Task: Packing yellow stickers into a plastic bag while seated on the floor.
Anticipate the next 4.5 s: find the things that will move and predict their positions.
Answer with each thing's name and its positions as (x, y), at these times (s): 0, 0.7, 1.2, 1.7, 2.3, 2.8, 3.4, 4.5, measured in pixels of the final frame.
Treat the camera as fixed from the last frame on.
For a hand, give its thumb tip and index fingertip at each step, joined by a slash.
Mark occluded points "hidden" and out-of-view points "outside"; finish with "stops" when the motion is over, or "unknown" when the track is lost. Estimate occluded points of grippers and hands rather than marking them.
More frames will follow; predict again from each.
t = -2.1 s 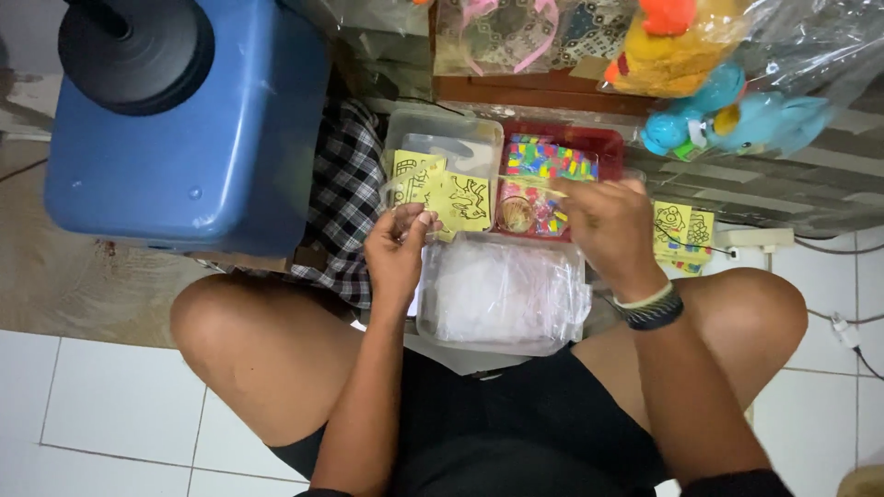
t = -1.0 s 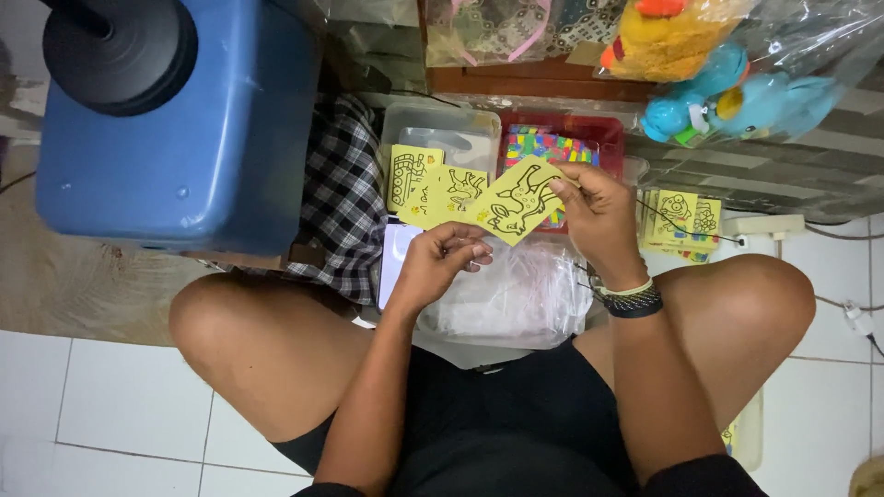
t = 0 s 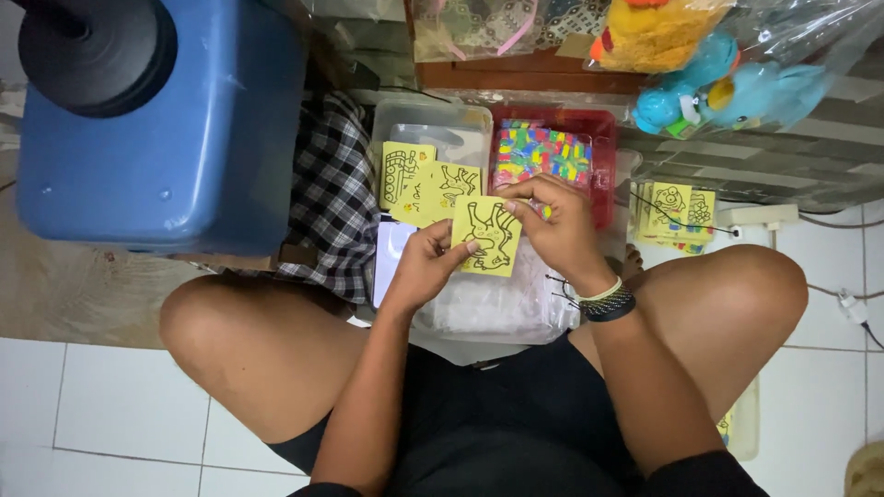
yellow deer sticker card: (486, 235) (472, 270) (446, 224) (454, 232) (472, 237) (485, 246) (465, 229) (444, 218)
clear plastic bag: (486, 232) (472, 264) (444, 218) (454, 226) (472, 232) (486, 240) (465, 224) (443, 212)
small multicolored packet: hidden hidden hidden (544, 205) (576, 171) (522, 211) (475, 223) (457, 226)
left hand: (473, 249)/(471, 240) (472, 247)/(476, 228) (444, 224)/(438, 215) (455, 234)/(447, 224) (466, 241)/(463, 227) (480, 253)/(478, 237) (466, 232)/(461, 220) (446, 219)/(439, 214)
right hand: (502, 206)/(496, 196) (484, 246)/(483, 233) (573, 174)/(568, 175) (540, 211)/(550, 207) (580, 174)/(564, 155) (515, 211)/(512, 205) (539, 166)/(525, 170) (512, 194)/(509, 195)

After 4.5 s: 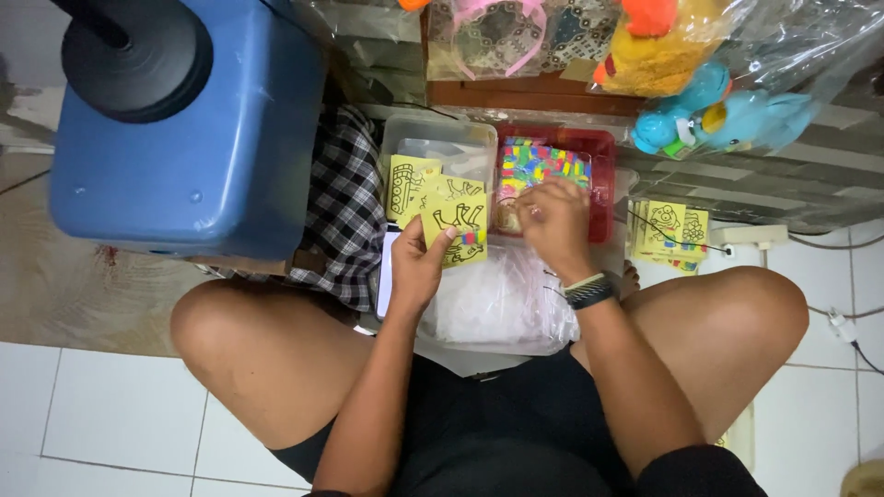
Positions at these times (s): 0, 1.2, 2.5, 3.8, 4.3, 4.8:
yellow deer sticker card: (456, 229) (484, 254) (476, 237) (480, 250) (478, 248) (473, 255)
clear plastic bag: (454, 224) (485, 249) (477, 233) (480, 248) (478, 247) (473, 253)
small multicolored packet: (468, 237) (493, 272) (485, 257) (492, 270) (489, 269) (487, 275)
thin wooden stick: (514, 204) (503, 226) hidden hidden hidden hidden
left hand: (457, 230)/(451, 226) (481, 256)/(480, 242) (466, 238)/(464, 229) (468, 241)/(471, 221) (466, 235)/(468, 212) (465, 239)/(465, 214)
right hand: (520, 207)/(517, 208) (509, 214)/(505, 209) (525, 197)/(519, 201) (501, 212)/(498, 213) (509, 234)/(524, 185) (493, 238)/(487, 216)

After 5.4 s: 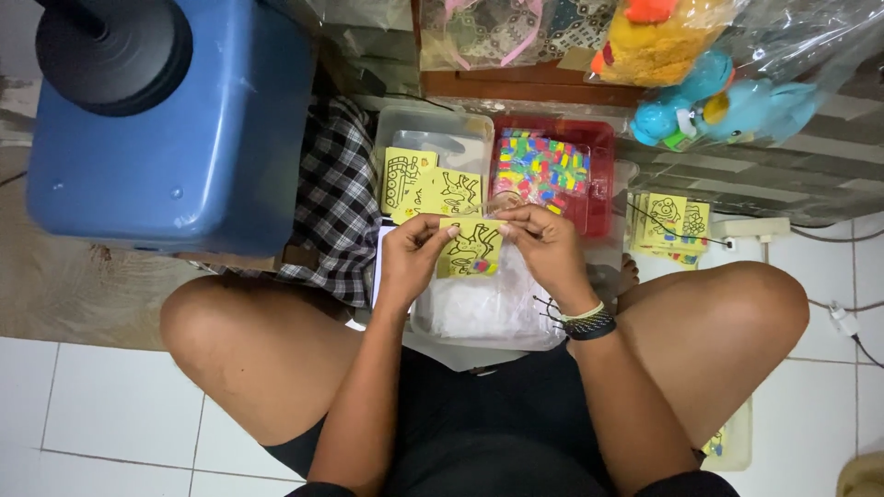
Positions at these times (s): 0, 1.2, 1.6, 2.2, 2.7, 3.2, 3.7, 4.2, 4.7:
yellow deer sticker card: (470, 247) (471, 234) (472, 233) (499, 211) (798, 275) (644, 413) (637, 373) (625, 353) hidden
clear plastic bag: (470, 246) (471, 234) (472, 233) (499, 211) (798, 275) (644, 413) (637, 373) (625, 353) hidden
small multicolored packet: (483, 265) (488, 254) (492, 252) (524, 233) (813, 303) hidden hidden hidden hidden
left hand: (453, 234)/(453, 226) (451, 228)/(445, 222) (450, 227)/(442, 223) (454, 248)/(454, 241) (444, 278)/(458, 253) (449, 268)/(452, 253) stops
right hand: (499, 228)/(494, 214) (499, 227)/(502, 218) (500, 223)/(503, 214) (529, 205)/(532, 195) (858, 310)/(877, 307) (658, 432)/(671, 426) (658, 380)/(656, 375) (606, 374)/(616, 356) (722, 364)/(728, 353)

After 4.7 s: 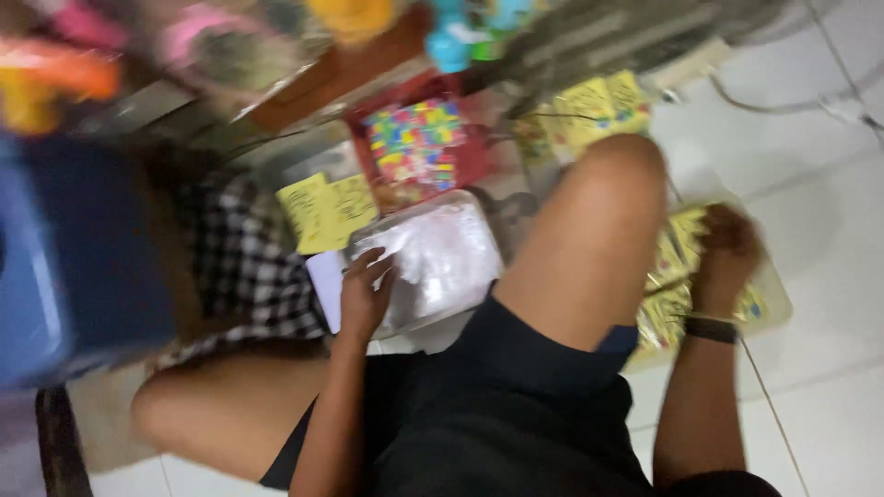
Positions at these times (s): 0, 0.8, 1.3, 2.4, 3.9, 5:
yellow deer sticker card: (347, 204) (347, 204) (347, 204) (347, 204) (337, 229) (353, 191)
clear plastic bag: hidden (356, 235) (367, 265) (371, 266) (286, 250) (357, 259)
left hand: (395, 270)/(395, 259) (361, 266)/(356, 252) (375, 266)/(354, 237) (370, 262)/(358, 241) (298, 264)/(286, 261) (361, 261)/(353, 246)
right hand: (719, 224)/(719, 208) (360, 227)/(352, 220) (363, 251)/(354, 248) (376, 248)/(366, 239) (359, 246)/(364, 249) (376, 164)/(369, 156)

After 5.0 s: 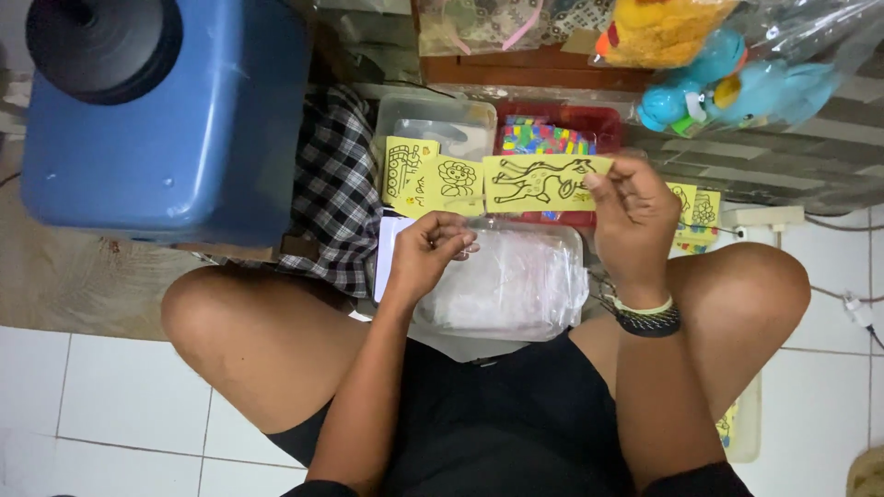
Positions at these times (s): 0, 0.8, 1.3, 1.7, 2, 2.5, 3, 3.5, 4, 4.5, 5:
yellow deer sticker card: (544, 184) (516, 215) (504, 223) (479, 255) (475, 264) (465, 265) (453, 237) (453, 237) (456, 238) (477, 249) (477, 246)
clear plastic bag: (463, 235) (483, 239) (495, 230) (482, 247) (476, 256) (465, 258) (453, 230) (453, 230) (457, 231) (479, 242) (478, 240)
small multicolored packet: hidden hidden hidden hidden hidden hidden hidden hidden (589, 168) (506, 207) (520, 209)
left hand: (468, 239)/(464, 220) (478, 255)/(478, 241) (479, 249)/(476, 234) (474, 246)/(469, 234) (471, 245)/(470, 228) (464, 238)/(459, 220) (456, 239)/(446, 229) (458, 237)/(445, 232) (461, 238)/(451, 230) (482, 254)/(474, 237) (476, 248)/(470, 231)
right hand: (594, 175)/(592, 164) (542, 187)/(523, 174) (510, 199)/(512, 188) (510, 204)/(507, 179) (496, 220)/(492, 204) (480, 237)/(475, 196) (555, 183)/(561, 170) (557, 205)/(563, 193) (580, 172)/(575, 140) (508, 200)/(500, 191) (532, 202)/(523, 197)

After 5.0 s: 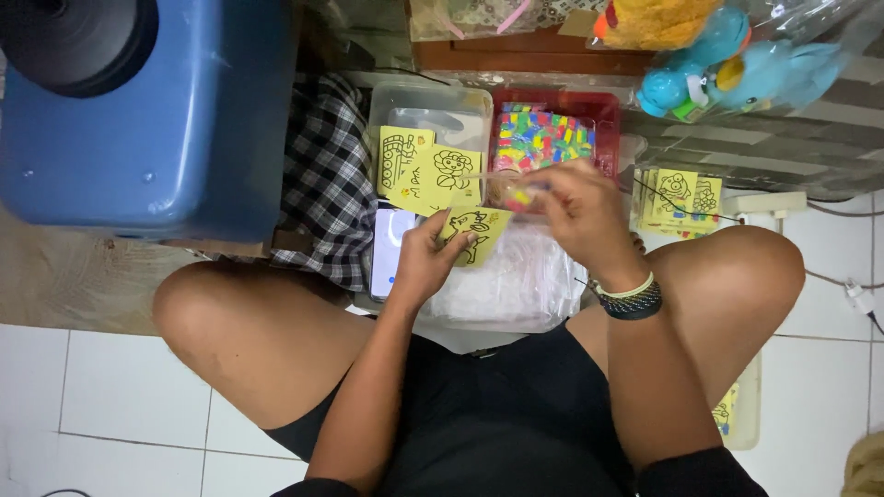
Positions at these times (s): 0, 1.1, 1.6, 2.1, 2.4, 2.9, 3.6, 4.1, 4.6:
yellow deer sticker card: (475, 236) (479, 242) (469, 243) (468, 240) (462, 239) (450, 219) (431, 204) (432, 206) (450, 213)
clear plastic bag: (477, 231) (479, 236) (469, 238) (468, 234) (462, 234) (448, 213) (428, 198) (429, 201) (450, 208)
small multicolored packet: (521, 199) (503, 214) (486, 218) (479, 234) (479, 250) (476, 229) (456, 210) (459, 212) (470, 224)
left hand: (474, 238)/(468, 221) (477, 250)/(471, 232) (475, 247)/(468, 232) (475, 244)/(465, 230) (466, 241)/(457, 227) (455, 224)/(445, 216) (431, 207)/(421, 206) (432, 207)/(422, 205) (451, 219)/(441, 210)
right hand: (533, 192)/(524, 186) (503, 213)/(499, 205) (488, 215)/(479, 209) (479, 198)/(474, 177) (494, 189)/(493, 161) (497, 180)/(494, 181) (493, 207)/(491, 201) (489, 194)/(494, 194) (546, 154)/(538, 151)

